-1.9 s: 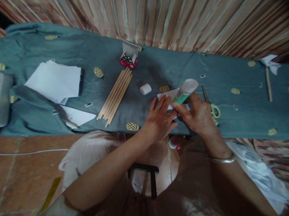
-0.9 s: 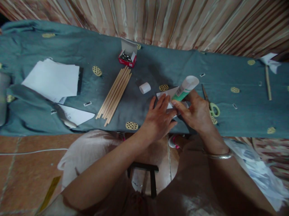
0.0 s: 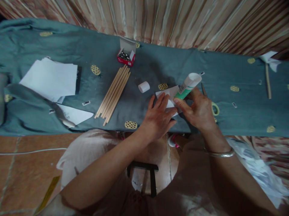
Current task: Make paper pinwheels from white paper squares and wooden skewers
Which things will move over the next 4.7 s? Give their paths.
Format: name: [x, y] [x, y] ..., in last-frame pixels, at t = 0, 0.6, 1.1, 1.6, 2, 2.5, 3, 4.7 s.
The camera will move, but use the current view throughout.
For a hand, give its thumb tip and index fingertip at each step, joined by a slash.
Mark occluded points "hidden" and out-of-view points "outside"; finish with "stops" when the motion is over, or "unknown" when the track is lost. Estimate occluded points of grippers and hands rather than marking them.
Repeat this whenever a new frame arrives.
green and white glue stick: [186, 88] [186, 91] [220, 83] [212, 86] [199, 91] [196, 91] [183, 93] [148, 84]
white glue stick cap: [144, 87] [144, 87] [144, 87] [152, 90] [162, 94] [163, 95] [162, 96] [136, 92]
white paper pinwheel square: [169, 97] [169, 97] [169, 97] [169, 97] [169, 97] [169, 97] [169, 97] [175, 100]
left hand: [174, 122]/[176, 110] [173, 121]/[176, 111] [160, 99]/[163, 87] [157, 95]/[157, 84] [168, 102]/[168, 89] [167, 102]/[169, 88] [166, 102]/[167, 92] [168, 108]/[167, 110]
right hand: [174, 100]/[179, 96] [175, 102]/[180, 99] [220, 80]/[210, 87] [218, 82]/[208, 86] [203, 88]/[200, 89] [199, 90]/[196, 90] [186, 91]/[181, 92] [191, 115]/[185, 108]

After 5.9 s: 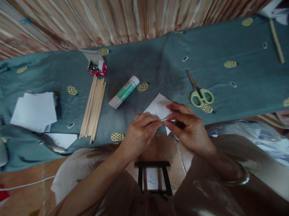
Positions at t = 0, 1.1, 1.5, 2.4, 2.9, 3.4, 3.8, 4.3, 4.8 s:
white paper pinwheel square: [160, 110] [161, 110] [161, 111] [161, 110] [161, 110] [165, 109] [166, 112] [165, 113] [164, 112]
left hand: [160, 128]/[165, 125] [161, 125]/[165, 125] [160, 126]/[165, 124] [155, 122]/[158, 118] [168, 131]/[167, 126] [162, 129]/[164, 123] [163, 126]/[163, 123] [163, 131]/[163, 127] [163, 131]/[168, 125]
right hand: [166, 122]/[165, 122] [168, 120]/[164, 118] [170, 122]/[162, 117] [177, 120]/[168, 111] [181, 116]/[172, 110] [179, 120]/[173, 117] [181, 120]/[175, 117] [174, 127]/[170, 126] [171, 120]/[169, 122]

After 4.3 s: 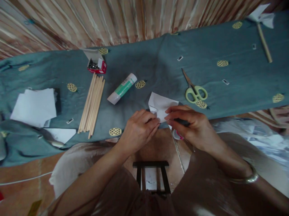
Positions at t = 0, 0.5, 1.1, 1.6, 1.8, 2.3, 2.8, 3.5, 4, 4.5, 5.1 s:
left hand: [159, 125]/[159, 122] [159, 125]/[164, 119] [159, 124]/[163, 121] [158, 124]/[163, 121] [158, 123]/[163, 121] [158, 123]/[162, 121] [158, 123]/[162, 121] [158, 123]/[161, 120] [150, 117]/[156, 114] [163, 126]/[164, 120] [156, 126]/[158, 122]
right hand: [169, 121]/[165, 121] [167, 115]/[165, 117] [166, 115]/[165, 117] [167, 115]/[164, 116] [168, 115]/[160, 113] [167, 118]/[157, 114] [167, 119]/[157, 114] [174, 106]/[164, 98] [176, 103]/[169, 98] [177, 104]/[168, 98] [180, 106]/[173, 102]

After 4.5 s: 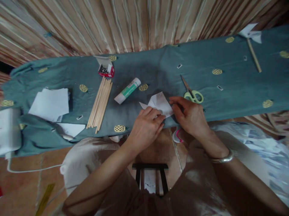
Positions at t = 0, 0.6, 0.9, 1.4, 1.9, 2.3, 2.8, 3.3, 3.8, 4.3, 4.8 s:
white paper pinwheel square: [158, 106] [158, 108] [158, 109] [156, 114] [155, 113] [154, 112] stops
left hand: [163, 124]/[164, 119] [157, 124]/[158, 121] [153, 124]/[155, 122] [147, 129]/[151, 126] [151, 130]/[154, 125] [153, 131]/[158, 125] stops
right hand: [175, 105]/[167, 100] [178, 107]/[172, 103] [178, 110]/[170, 107] [166, 126]/[162, 122] [162, 120]/[161, 121] [160, 119]/[160, 120] [158, 116]/[157, 117] [158, 116]/[157, 118] [157, 116]/[157, 117] [158, 116]/[156, 117] [158, 116]/[153, 116]

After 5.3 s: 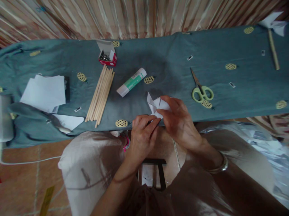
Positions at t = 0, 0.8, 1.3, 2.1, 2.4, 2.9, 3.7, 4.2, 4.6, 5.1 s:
white paper pinwheel square: [157, 107] [160, 107] [161, 108] [167, 108] [167, 107] [167, 107] [164, 106] stops
left hand: [157, 127]/[162, 120] [155, 124]/[161, 119] [150, 120]/[156, 114] [166, 126]/[169, 121] [164, 123]/[167, 120] [163, 124]/[167, 121] [166, 127]/[172, 120] stops
right hand: [163, 114]/[156, 114] [173, 105]/[167, 94] [175, 101]/[171, 93] [182, 112]/[181, 105] [188, 111]/[181, 106] [177, 116]/[174, 116] [172, 111]/[171, 113] stops

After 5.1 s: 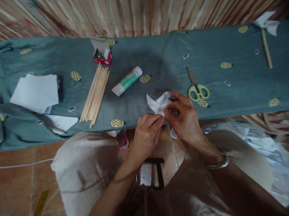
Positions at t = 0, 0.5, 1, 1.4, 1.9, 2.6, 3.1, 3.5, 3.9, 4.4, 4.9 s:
white paper pinwheel square: [159, 105] [159, 105] [160, 105] [160, 105] [159, 105] [159, 104] [160, 105] [158, 105] [159, 105] [161, 105] [154, 98]
left hand: [162, 125]/[167, 119] [162, 125]/[167, 119] [162, 125]/[167, 119] [162, 125]/[166, 119] [162, 125]/[166, 119] [162, 124]/[165, 119] [162, 125]/[166, 120] [162, 124]/[166, 119] [162, 124]/[166, 120] [161, 124]/[166, 120] [147, 114]/[125, 93]
right hand: [167, 110]/[165, 112] [167, 110]/[165, 111] [166, 110]/[165, 110] [166, 111]/[161, 109] [166, 114]/[159, 109] [166, 112]/[156, 108] [174, 108]/[162, 105] [166, 112]/[159, 110] [167, 111]/[159, 110] [173, 106]/[170, 97] [169, 94]/[168, 85]

